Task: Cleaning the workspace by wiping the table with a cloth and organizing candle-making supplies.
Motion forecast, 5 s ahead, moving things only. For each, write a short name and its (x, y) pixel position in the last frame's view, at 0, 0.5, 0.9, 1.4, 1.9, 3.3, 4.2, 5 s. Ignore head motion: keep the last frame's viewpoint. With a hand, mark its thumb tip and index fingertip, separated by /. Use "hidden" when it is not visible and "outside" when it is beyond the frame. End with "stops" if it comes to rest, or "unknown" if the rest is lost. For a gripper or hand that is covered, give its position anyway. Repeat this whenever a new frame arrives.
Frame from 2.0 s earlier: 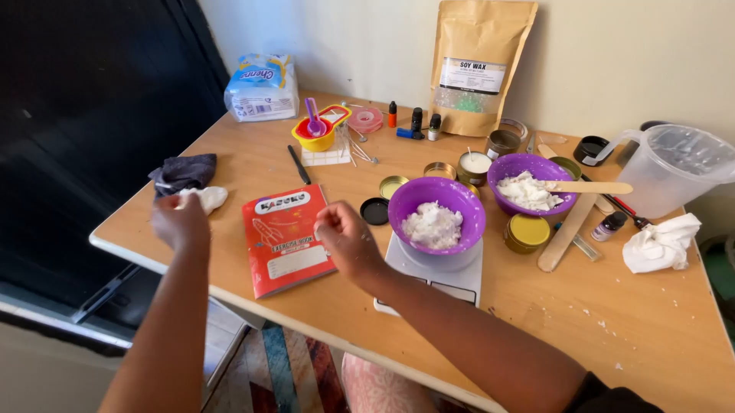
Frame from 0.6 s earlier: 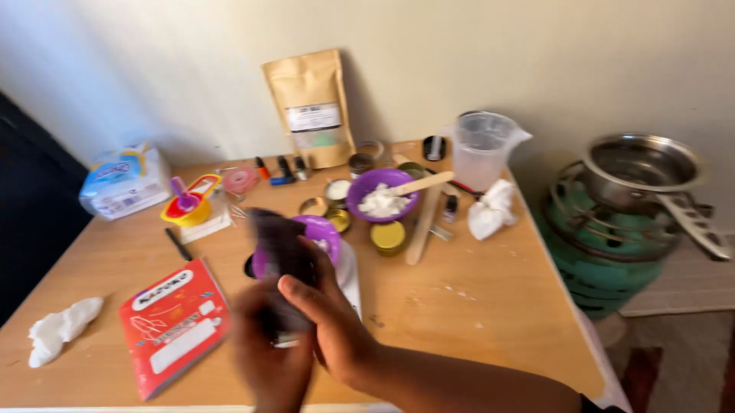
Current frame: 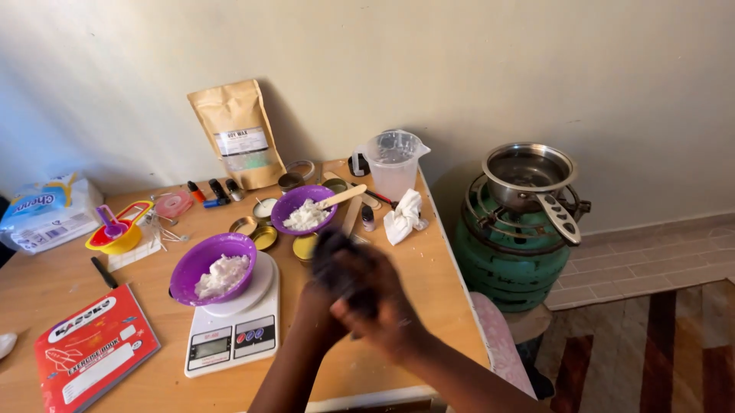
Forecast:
dark grey cloth: (342, 268) (354, 246) (305, 286) (308, 288) (321, 259) (341, 225) (349, 268) (343, 262)
left hand: (358, 301)/(356, 278) (370, 312)/(371, 275) (314, 280)/(331, 247) (288, 275)/(320, 243) (289, 278)/(330, 252) (310, 268)/(320, 262) (287, 248)/(329, 218) (321, 229)/(332, 237)
right hand: (338, 305)/(344, 257) (361, 261)/(366, 242) (299, 324)/(304, 281) (305, 314)/(305, 280) (315, 284)/(318, 250) (401, 146)/(370, 130) (335, 245)/(325, 240) (354, 303)/(358, 313)

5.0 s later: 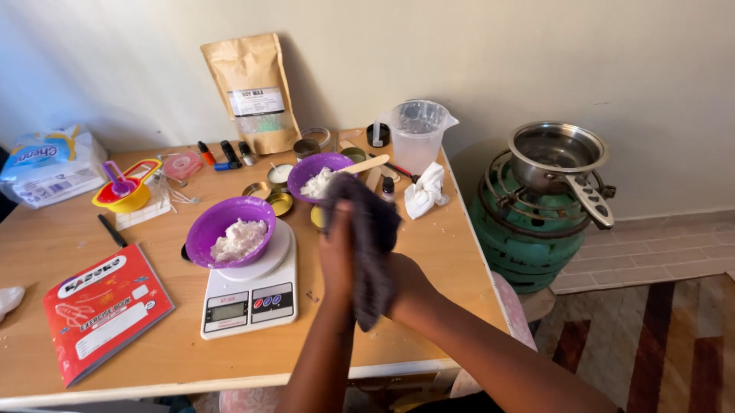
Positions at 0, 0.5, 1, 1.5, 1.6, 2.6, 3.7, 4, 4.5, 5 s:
dark grey cloth: (367, 239) (409, 275) (356, 239) (345, 277) (340, 283) (401, 248) (373, 243) (384, 235) (380, 237) (409, 267)
left hand: (348, 201)/(355, 210) (424, 288)/(419, 260) (335, 206)/(331, 216) (296, 221)/(333, 203) (297, 222)/(334, 205) (366, 316)/(359, 243) (266, 248)/(264, 231) (284, 222)/(282, 228) (277, 223)/(272, 236) (383, 292)/(381, 245)
right hand: (373, 282)/(375, 292) (358, 273)/(348, 269) (359, 271)/(338, 251) (380, 244)/(378, 235) (361, 284)/(357, 216) (431, 175)/(418, 162) (477, 207)/(468, 213) (471, 188)/(461, 173) (486, 186)/(488, 177) (435, 231)/(425, 217)

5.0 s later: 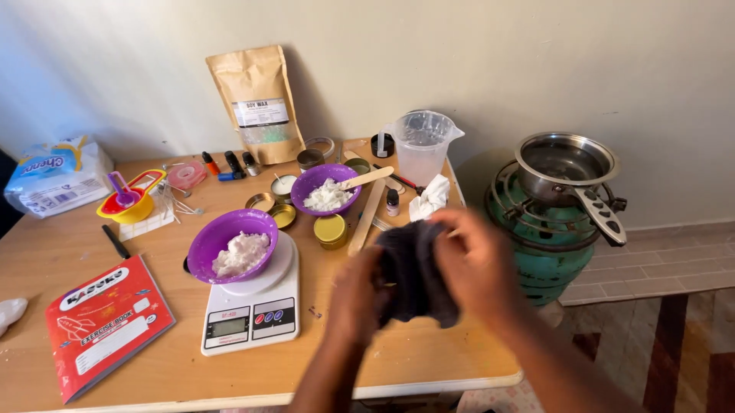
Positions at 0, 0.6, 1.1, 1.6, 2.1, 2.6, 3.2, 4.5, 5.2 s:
dark grey cloth: (413, 273) (413, 277) (399, 299) (420, 293) (374, 286) (419, 292) (382, 257) (370, 285) (409, 237)
left hand: (386, 297)/(385, 249) (390, 263)/(407, 254) (394, 278)/(398, 273) (403, 317)/(423, 268) (358, 318)/(360, 264) (420, 322)/(456, 282) (383, 251)/(381, 227) (387, 294)/(385, 258) (422, 315)/(428, 275)
right hand: (441, 236)/(430, 222) (399, 308)/(413, 244) (406, 277)/(397, 273) (395, 320)/(391, 317) (407, 274)/(400, 238) (389, 291)/(373, 263) (371, 309)/(382, 241) (368, 297)/(381, 274) (422, 262)/(404, 234)

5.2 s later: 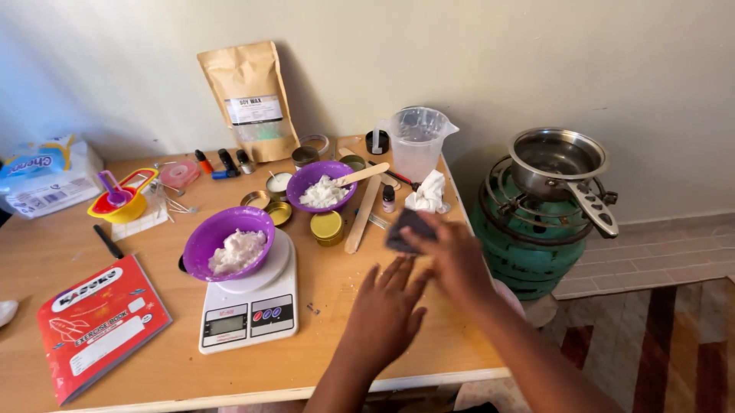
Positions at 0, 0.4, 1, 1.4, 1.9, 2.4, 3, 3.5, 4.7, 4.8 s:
dark grey cloth: (410, 232) (361, 323) (402, 244) (376, 288) (335, 323) (349, 327) (352, 327) (350, 319) stops
crumpled white tissue: (427, 193) (427, 193) (427, 193) (427, 193) (427, 193) (421, 194) (361, 260) (374, 258) stops
flat wooden stick: (363, 215) (363, 215) (363, 215) (363, 215) (363, 215) (363, 215) (363, 215) (362, 230) (314, 177) (312, 177)
left hand: (424, 309)/(429, 269) (301, 264)/(364, 230) (335, 282)/(402, 261) (376, 285)/(377, 261) (313, 292)/(345, 300) (327, 300)/(335, 295) (330, 300)/(336, 294) (329, 300)/(335, 291) (333, 298)/(336, 290) (335, 298)/(338, 289)
right hand: (423, 257)/(405, 229) (404, 348)/(355, 330) (424, 274)/(404, 235) (388, 332)/(376, 291) (441, 229)/(435, 224) (437, 198)/(441, 199) (357, 214)/(372, 227) (384, 208)/(369, 214) (326, 175)/(328, 166) (329, 193)/(347, 205)

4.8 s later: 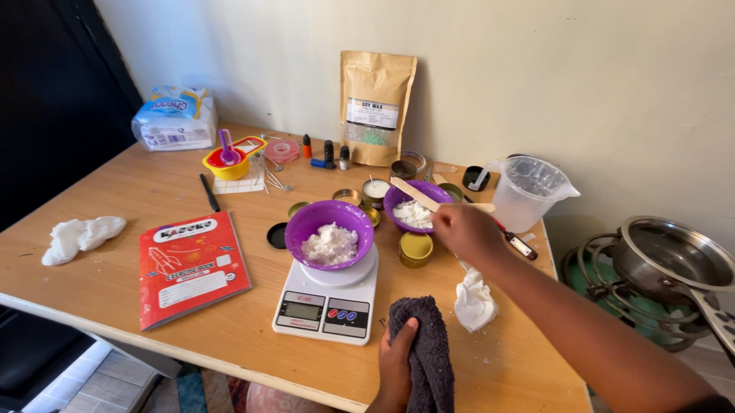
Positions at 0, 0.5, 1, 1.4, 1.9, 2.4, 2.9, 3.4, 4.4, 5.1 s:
dark grey cloth: (426, 350) (422, 354) (422, 353) (424, 356) (422, 357) (421, 355) (418, 349) (521, 365) (578, 263) (495, 311)
crumpled white tissue: (473, 301) (473, 301) (473, 301) (473, 301) (473, 301) (473, 301) (473, 301) (473, 301) (435, 260) (429, 259)
flat wooden stick: (418, 195) (431, 203) stops
closed gold candle tin: (416, 248) (392, 238) stops
small dark bottle with pale label: (483, 239) (483, 239) (481, 233) (471, 196) stops
small clear tube with teal tip: (460, 257) (460, 257) (460, 257) (458, 251) (472, 240) (470, 234) stops
black and red digital thermometer: (517, 243) (517, 243) (517, 243) (517, 243) (517, 243) (515, 239) (496, 233) stops
left hand: (413, 322)/(413, 313) (407, 323)/(406, 316) (408, 322)/(409, 315) (411, 322)/(409, 315) (411, 321)/(409, 316) (411, 321)/(409, 314) (397, 316)/(414, 317) (499, 320)/(493, 322) (436, 278)/(438, 257) (431, 271)/(431, 256)
right hand: (436, 216)/(452, 234) (409, 265)/(405, 260) (481, 241)/(484, 254) (458, 263)/(477, 280) (471, 254)/(492, 259) (519, 251)/(530, 246) (450, 308)/(447, 311) (539, 332)/(497, 341) (575, 272)/(594, 247) (507, 328)/(497, 294)

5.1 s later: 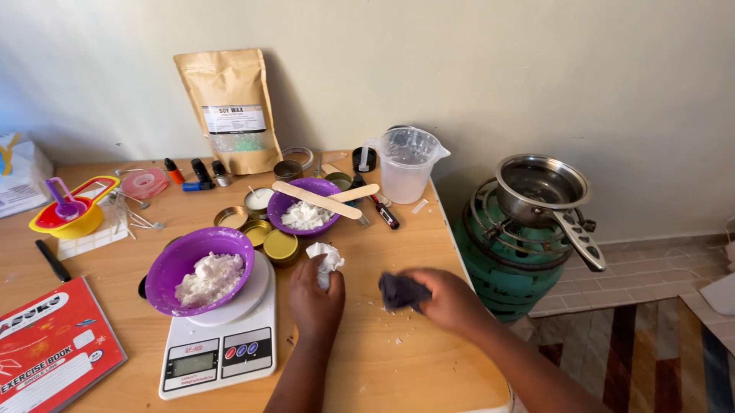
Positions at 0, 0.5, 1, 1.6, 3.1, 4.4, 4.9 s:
dark grey cloth: (401, 291) (422, 207) (392, 266) (454, 282) (458, 274) (415, 299) (435, 320)
crumpled white tissue: (326, 260) (325, 258) (325, 263) (321, 268) (322, 267) (310, 263) (326, 270)
left hand: (330, 272)/(326, 257) (331, 270)/(327, 257) (328, 270)/(324, 258) (325, 270)/(321, 263) (326, 267)/(321, 260) (315, 278)/(308, 262) (321, 270)/(329, 270)
right hand: (415, 304)/(399, 273) (436, 218)/(431, 200) (414, 279)/(397, 255) (469, 304)/(466, 272) (457, 275)/(467, 247) (429, 318)/(423, 280) (379, 245)/(379, 243)

